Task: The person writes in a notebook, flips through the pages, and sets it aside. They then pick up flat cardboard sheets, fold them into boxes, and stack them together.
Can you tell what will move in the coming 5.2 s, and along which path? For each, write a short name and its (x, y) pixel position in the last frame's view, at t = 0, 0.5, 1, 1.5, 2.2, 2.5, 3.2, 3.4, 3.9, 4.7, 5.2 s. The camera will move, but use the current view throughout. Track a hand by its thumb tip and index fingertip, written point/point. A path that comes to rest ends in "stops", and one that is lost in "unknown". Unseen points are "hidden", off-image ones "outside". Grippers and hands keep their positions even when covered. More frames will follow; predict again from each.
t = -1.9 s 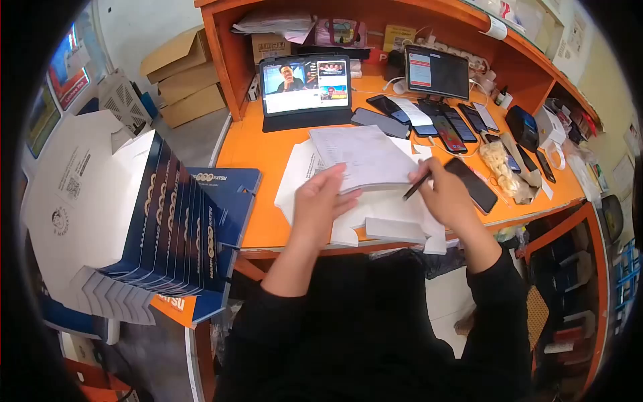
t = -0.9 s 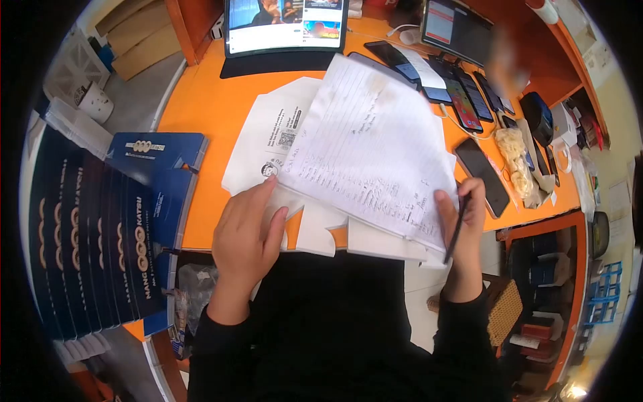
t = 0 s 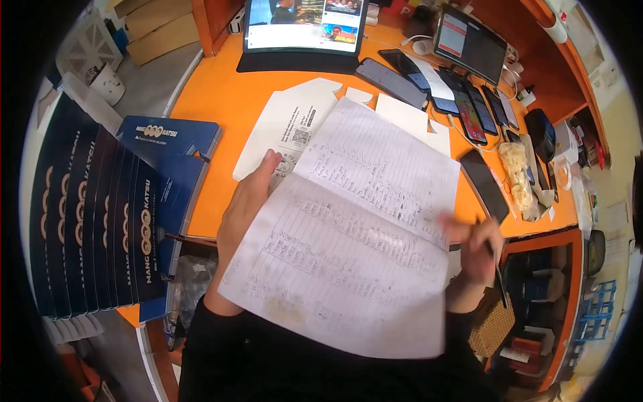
lined notebook: (367, 209) (371, 209) (371, 216) (375, 235) (373, 225) (365, 218) (366, 229) (364, 233) (365, 234) (357, 247) (352, 230)
black pen: (497, 271) (445, 192) (462, 227) (484, 325) (512, 238) (451, 209) (438, 236) (437, 231) (453, 223) (477, 262) (354, 155)
left hand: (303, 204)/(273, 153) (294, 208)/(271, 159) (277, 188)/(258, 149) (279, 208)/(269, 162) (278, 222)/(288, 197) (275, 222)/(288, 205) (288, 233)/(289, 209) (294, 236)/(302, 218) (285, 227)/(293, 218) (282, 226)/(282, 221) (275, 219)/(284, 215)
right hand: (463, 262)/(469, 241) (431, 190)/(461, 177) (437, 204)/(467, 198) (447, 320)/(473, 304) (492, 193)/(511, 200) (435, 192)/(451, 189) (420, 218)/(442, 210) (417, 220)/(441, 208) (427, 210)/(451, 203) (444, 253)/(432, 240) (292, 190)/(312, 181)

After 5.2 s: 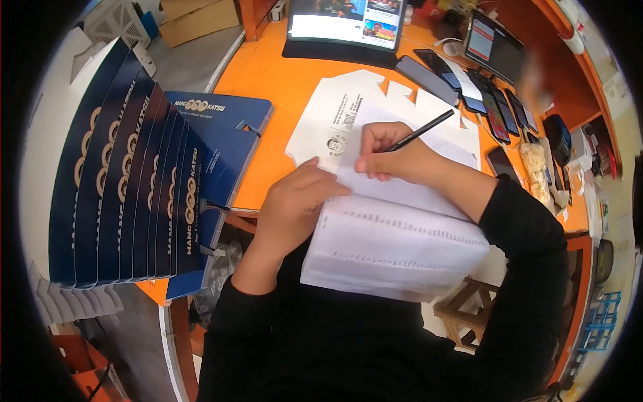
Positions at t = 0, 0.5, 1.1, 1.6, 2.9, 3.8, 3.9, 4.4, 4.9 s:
lined notebook: (404, 206) (408, 193) (399, 196) stops
black pen: (410, 138) (406, 108) (402, 147) (401, 146) (402, 146) (407, 141) stops
right hand: (352, 165)/(369, 159) (352, 158)/(380, 143) (350, 171)/(375, 165) (346, 171)/(375, 166) (349, 169)/(378, 162) (349, 160)/(378, 157) stops

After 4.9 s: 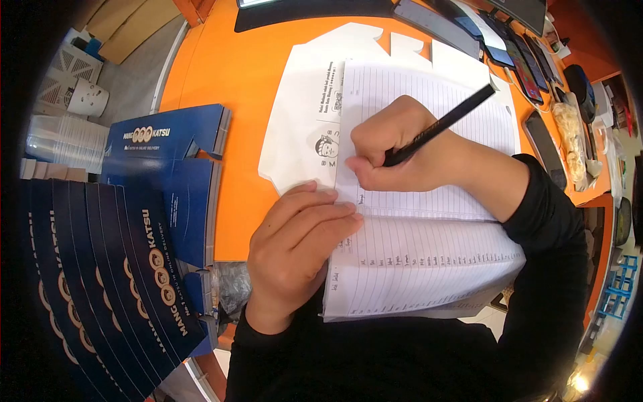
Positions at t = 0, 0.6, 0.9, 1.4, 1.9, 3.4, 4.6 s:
lined notebook: (425, 219) (425, 219) (425, 219) (424, 219) (422, 220) (418, 217) (440, 227)
black pen: (433, 130) (434, 132) (435, 130) (425, 103) (387, 78) (401, 89) (613, 149)
left hand: (342, 226)/(354, 217) (341, 227)/(353, 218) (343, 227)/(353, 218) (342, 229)/(351, 218) (347, 231)/(349, 223) (348, 229)/(353, 218) (329, 230)/(345, 222)
right hand: (353, 169)/(395, 160) (353, 166)/(394, 159) (352, 167)/(393, 156) (350, 131)/(397, 133) (321, 139)/(364, 128) (330, 139)/(374, 127) (587, 153)/(561, 167)

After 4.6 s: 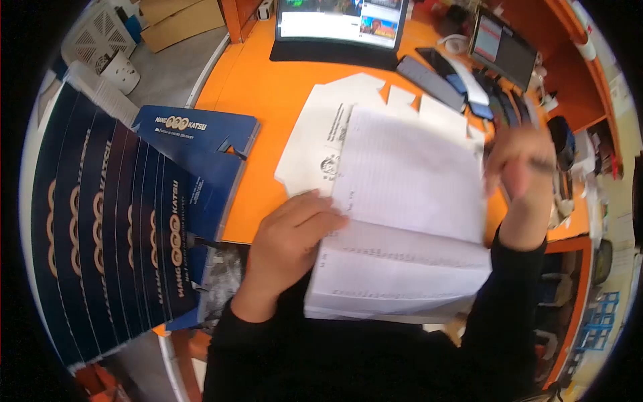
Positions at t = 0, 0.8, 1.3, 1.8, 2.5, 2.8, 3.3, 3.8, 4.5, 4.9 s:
lined notebook: (407, 231) (390, 272) (385, 271) (393, 270) (437, 214) (418, 235) (429, 198) (430, 193) (430, 191) (433, 203)
black pen: (537, 164) (470, 313) (444, 345) (453, 349) (515, 266) (515, 285) (532, 373) outside (531, 393) (475, 285)
left hand: (323, 226)/(336, 219) (320, 241)/(335, 247) (327, 247)/(336, 252) (331, 240)/(341, 236) (336, 217)/(322, 172) (335, 203)/(324, 172) (345, 220)/(330, 204) (340, 229)/(338, 211) (330, 219)/(331, 213) (314, 208)/(306, 192)
right hand: (510, 168)/(496, 183) (426, 331)/(438, 340) (418, 337)/(428, 345) (442, 326)/(451, 331) (504, 237)/(519, 240) (518, 244)/(527, 248) (508, 370)/(522, 349) unknown

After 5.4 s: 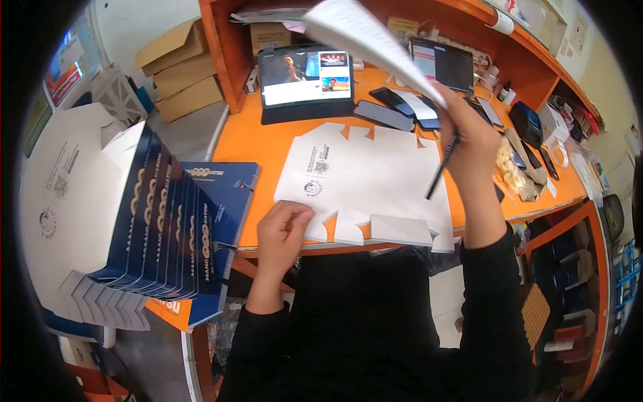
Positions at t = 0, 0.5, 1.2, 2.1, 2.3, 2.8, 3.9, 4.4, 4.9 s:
lined notebook: (370, 45) (291, 64) (453, 141) (456, 146) stops
black pen: (442, 167) (363, 110) (487, 153) (458, 132) stops
blue and white foldable cardboard box: (367, 181) (367, 181) (367, 181) (367, 181) (366, 180) (367, 177) (349, 313) (365, 311) (374, 306)
left hand: (309, 213)/(305, 212) (308, 215)/(304, 216) (312, 215)/(308, 216) (338, 256)/(338, 254) (365, 292)/(364, 288) (362, 328)/(360, 325) (339, 340)/(345, 339) (375, 358)/(379, 353) (381, 301)/(388, 298)
right hand: (443, 115)/(433, 85) (350, 81)/(327, 65) (481, 135)/(481, 128) (409, 227)/(404, 221) (410, 222)/(405, 217) (411, 213)/(407, 206) (398, 352)/(400, 335) (417, 309)/(433, 284) (417, 376)/(398, 353)

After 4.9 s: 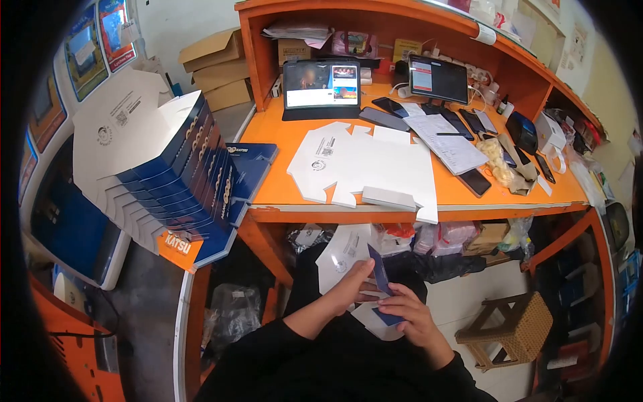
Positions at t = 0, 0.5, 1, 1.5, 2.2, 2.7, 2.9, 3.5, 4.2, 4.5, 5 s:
blue and white foldable cardboard box: (367, 281) (375, 279) (422, 299) (389, 304) (371, 289) (351, 304) (349, 306) (358, 281) (353, 263) (247, 126) (145, 131)
left hand: (369, 261)/(378, 266) (409, 290)/(415, 296) (418, 311)/(425, 308) (392, 331)/(388, 327) (385, 319)/(388, 293) (317, 290)/(315, 292) (311, 300)/(306, 293) (329, 331)/(312, 267) (347, 308)/(312, 256) (193, 191)/(120, 165) (158, 167)/(145, 167)
right hand: (398, 328)/(381, 308) (415, 297)/(418, 280) (456, 297)/(463, 280) (403, 324)/(406, 320) (401, 313)/(413, 286) (377, 316)/(385, 286) (376, 311)/(380, 284) (405, 327)/(395, 273) (371, 312)/(403, 250) (211, 189)/(226, 161) (129, 149)/(129, 137)

